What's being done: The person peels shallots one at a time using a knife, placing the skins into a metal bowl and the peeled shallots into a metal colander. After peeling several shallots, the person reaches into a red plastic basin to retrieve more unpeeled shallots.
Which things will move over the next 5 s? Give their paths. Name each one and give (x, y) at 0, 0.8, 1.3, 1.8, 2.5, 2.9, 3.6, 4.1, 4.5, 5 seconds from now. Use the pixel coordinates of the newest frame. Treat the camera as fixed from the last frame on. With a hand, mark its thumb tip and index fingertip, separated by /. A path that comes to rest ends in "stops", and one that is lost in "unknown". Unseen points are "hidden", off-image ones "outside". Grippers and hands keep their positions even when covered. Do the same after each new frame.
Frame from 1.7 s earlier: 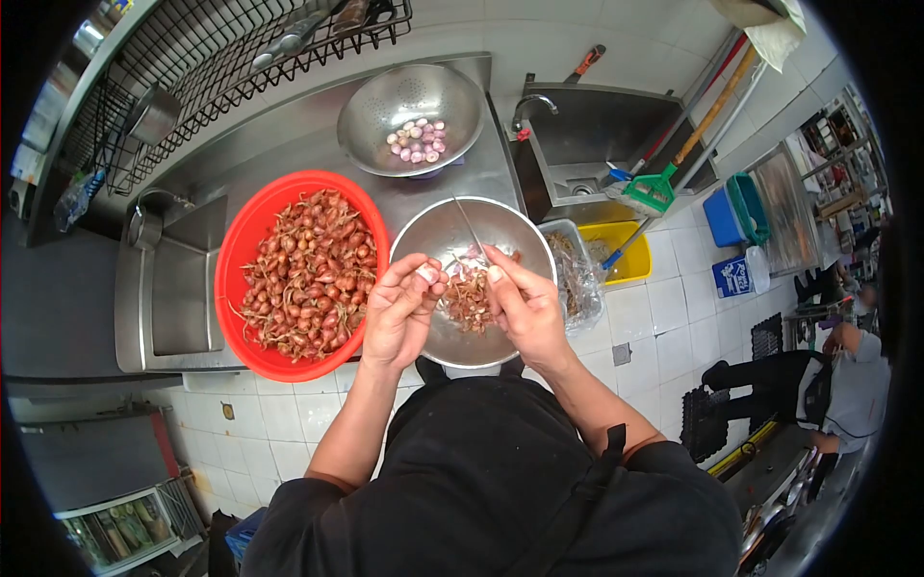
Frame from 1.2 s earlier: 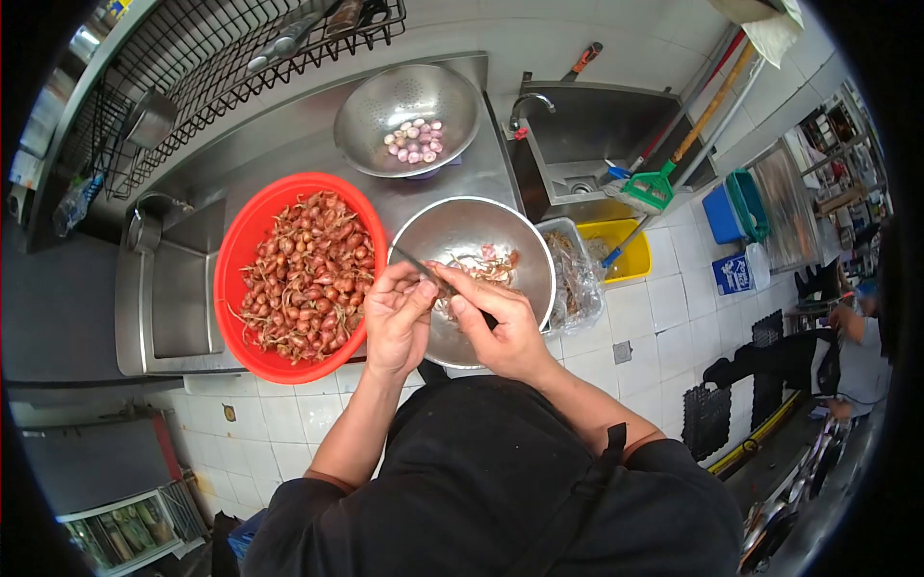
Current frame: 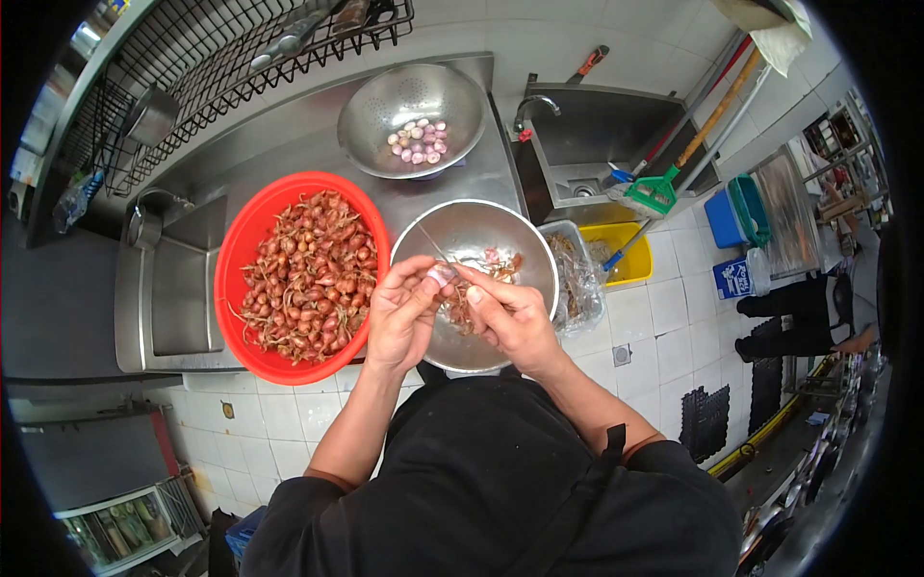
paring knife with black handle: (445, 260) (463, 269) (444, 276) (481, 238) (493, 259) (445, 280) (469, 272) (475, 256) (444, 269) (443, 271)
small slender purple shallot: hidden hidden hidden hidden hidden (428, 283) (454, 284) (439, 270) (450, 275) (445, 277)
left hand: (425, 282)/(431, 256) (422, 273)/(426, 254) (430, 281)/(430, 264) (431, 274)/(435, 263) (428, 252)/(430, 231) (431, 276)/(427, 260) (439, 284)/(445, 271) (424, 267)/(437, 246) (440, 274)/(447, 258) (437, 275)/(437, 262)
right hand: (470, 294)/(453, 269) (473, 298)/(468, 271) (465, 301)/(455, 264) (493, 274)/(482, 249) (508, 278)/(507, 286) (476, 304)/(472, 270) (486, 294)/(469, 276) (495, 279)/(491, 277) (470, 291)/(462, 255) (469, 288)/(447, 261)

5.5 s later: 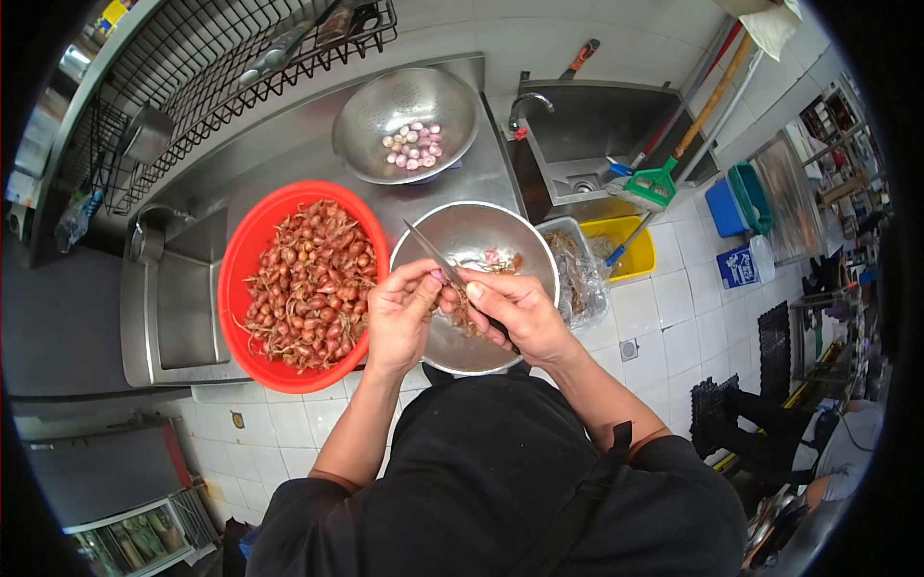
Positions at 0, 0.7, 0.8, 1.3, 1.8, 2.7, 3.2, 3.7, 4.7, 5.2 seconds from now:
paring knife with black handle: (445, 264) (482, 251) (481, 256) (442, 283) (455, 261) (444, 275) (494, 247) (486, 262) (469, 293) (444, 296)
medium reddish shallot: hidden hidden hidden hidden hidden hidden hidden hidden (355, 288) (444, 286)
left hand: (430, 277)/(438, 264) (416, 272)/(429, 252) (417, 270)/(432, 249) (438, 282)/(437, 258) (424, 279)/(429, 252) (438, 288)/(430, 256) (426, 265)/(428, 242) (432, 244)/(425, 210) (349, 283)/(348, 267) (435, 296)/(425, 271)
right hand: (475, 285)/(451, 268) (500, 276)/(493, 287) (499, 279)/(496, 281) (467, 303)/(455, 269) (479, 290)/(463, 258) (475, 298)/(459, 268) (506, 263)/(494, 241) (503, 277)/(504, 293) (477, 300)/(480, 285) (470, 313)/(461, 276)

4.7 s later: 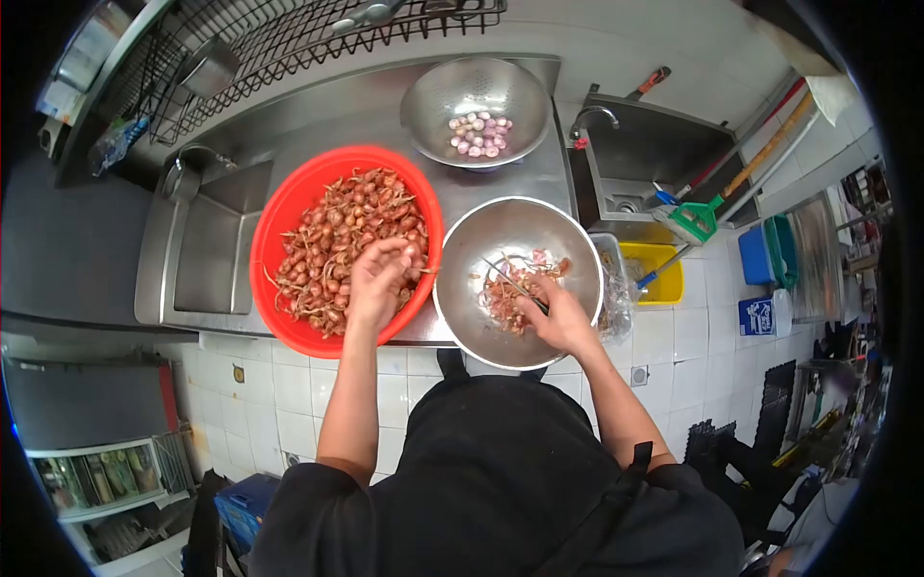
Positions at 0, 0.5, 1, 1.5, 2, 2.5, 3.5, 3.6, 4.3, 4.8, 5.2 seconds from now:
paring knife with black handle: (518, 287) (506, 284) (518, 266) (531, 262) (527, 261) (549, 262) (525, 263) (526, 261) (524, 284) (500, 270) (496, 276)
medium reddish shallot: (409, 261) (504, 274) (515, 285) (518, 284) (512, 278) (495, 271) (510, 272) (508, 269) (482, 264) stops
left hand: (403, 255)/(405, 238) (495, 283)/(488, 257) (513, 294)/(504, 266) (509, 282)/(513, 262) (509, 273)/(510, 257) (494, 274)/(496, 255) (508, 278)/(502, 256) (503, 274)/(500, 252) (467, 260)/(480, 242) (488, 271)/(486, 247) (482, 269)/(485, 249)
right hand: (526, 296)/(529, 281) (529, 306)/(525, 267) (539, 290)/(528, 267) (548, 283)/(528, 267) (540, 279)/(524, 264) (559, 283)/(553, 268) (539, 282)/(524, 264) (542, 278)/(524, 264) (542, 295)/(539, 292) (518, 295)/(518, 270) (517, 297)/(519, 261)

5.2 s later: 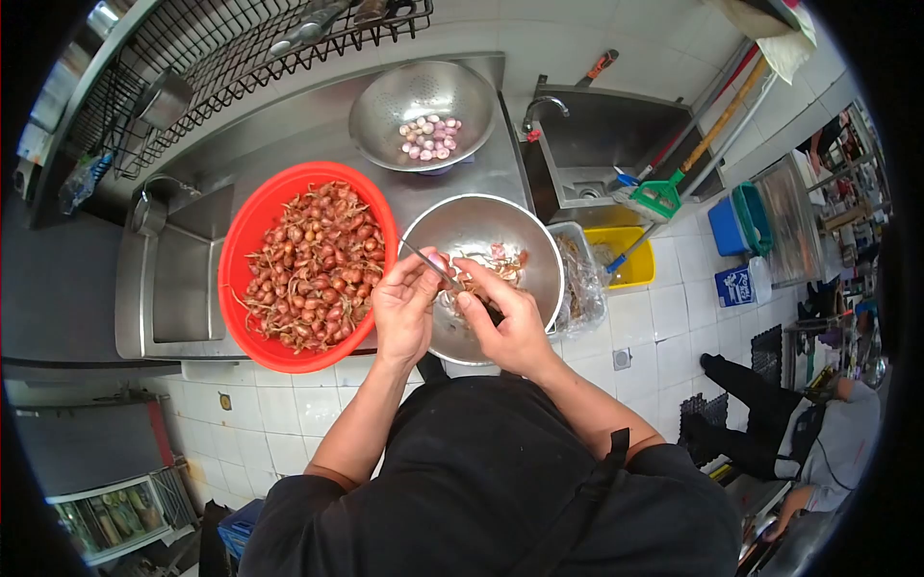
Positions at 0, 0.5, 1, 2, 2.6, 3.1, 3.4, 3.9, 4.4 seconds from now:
paring knife with black handle: (442, 273) (445, 259) (442, 268) (478, 247) (447, 273) (449, 243) (405, 275) (361, 269) (431, 231)
medium reddish shallot: (436, 263) (437, 267) (437, 272) (437, 271) (447, 275) (426, 266) (407, 267) (369, 268) (381, 257)
left hand: (430, 268)/(431, 248) (433, 274)/(427, 247) (436, 282)/(431, 253) (426, 266)/(434, 249) (443, 277)/(435, 259) (419, 268)/(421, 244) (404, 271)/(403, 245) (368, 272)/(364, 239) (372, 259)/(376, 233)
right hand: (466, 291)/(464, 255) (471, 286)/(459, 253) (468, 292)/(453, 258) (496, 276)/(484, 259) (466, 295)/(460, 257) (466, 271)/(457, 246) (427, 287)/(419, 252) (379, 282)/(372, 254) (439, 260)/(435, 238)

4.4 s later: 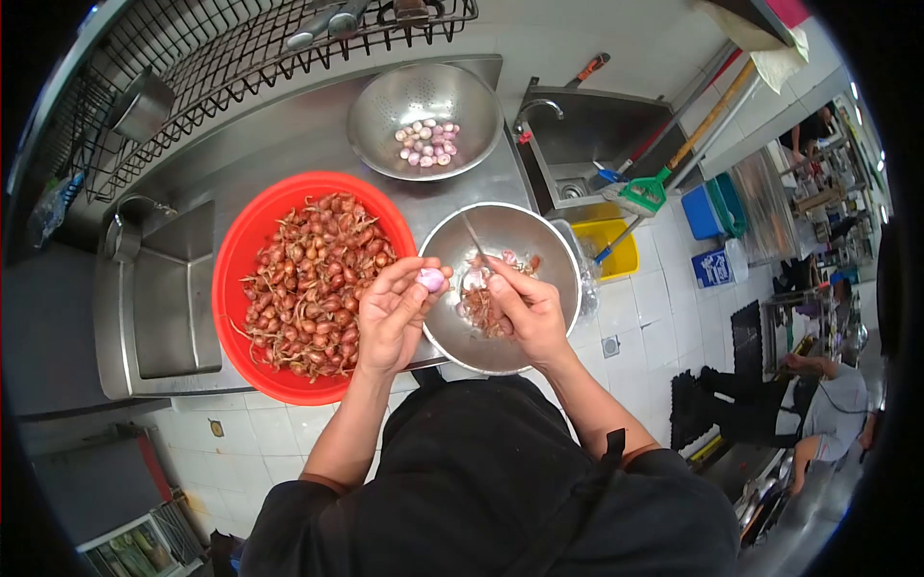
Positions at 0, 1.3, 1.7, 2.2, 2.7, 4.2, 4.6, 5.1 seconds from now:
paring knife with black handle: (479, 250) (490, 285) (502, 286) (513, 276) (525, 274) (516, 267) (519, 265) (533, 285)
round reddish shallot: hidden (416, 263) (495, 280) (508, 289) (498, 289) (493, 281) (491, 279) (484, 277)
left hand: (419, 283)/(420, 254) (409, 268)/(407, 251) (489, 285)/(484, 264) (507, 299)/(498, 278) (480, 285)/(485, 265) (489, 291)/(481, 262) (477, 278)/(483, 256) (471, 276)/(477, 254)
right hand: (492, 279)/(481, 256) (520, 304)/(502, 281) (528, 307)/(514, 271) (532, 292)/(514, 276) (543, 281)/(522, 293) (537, 280)/(512, 268) (543, 277)/(516, 273) (538, 290)/(527, 282)

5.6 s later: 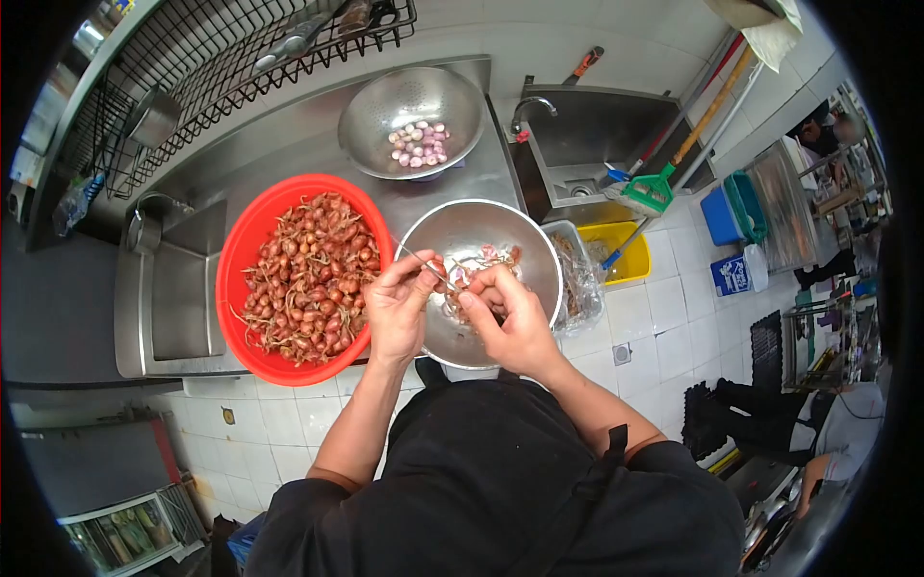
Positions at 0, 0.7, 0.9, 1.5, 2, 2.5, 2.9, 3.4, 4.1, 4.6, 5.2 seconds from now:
paring knife with black handle: (440, 278) (440, 272) (448, 253) (456, 268) (438, 277) (446, 258) (444, 271) (486, 252) (481, 274) (472, 287) (486, 269)
round reddish shallot: (432, 267) (439, 274) (441, 273) (444, 277) (437, 274) (444, 275) (444, 276) (462, 279) (451, 281) (457, 289) (477, 306)
left hand: (428, 271)/(428, 250) (433, 270)/(433, 248) (431, 271)/(436, 250) (431, 280)/(437, 262) (432, 277)/(435, 256) (431, 280)/(441, 258) (441, 282)/(446, 256) (455, 284)/(459, 247) (441, 263)/(449, 257) (441, 271)/(452, 275) (447, 287)/(466, 291)
right hand: (465, 298)/(473, 290) (466, 295)/(459, 259) (476, 287)/(460, 260) (476, 289)/(459, 263) (461, 297)/(447, 261) (471, 296)/(456, 267) (474, 298)/(457, 271) (506, 280)/(487, 255) (498, 284)/(495, 290) (472, 300)/(473, 277) (482, 294)/(472, 296)

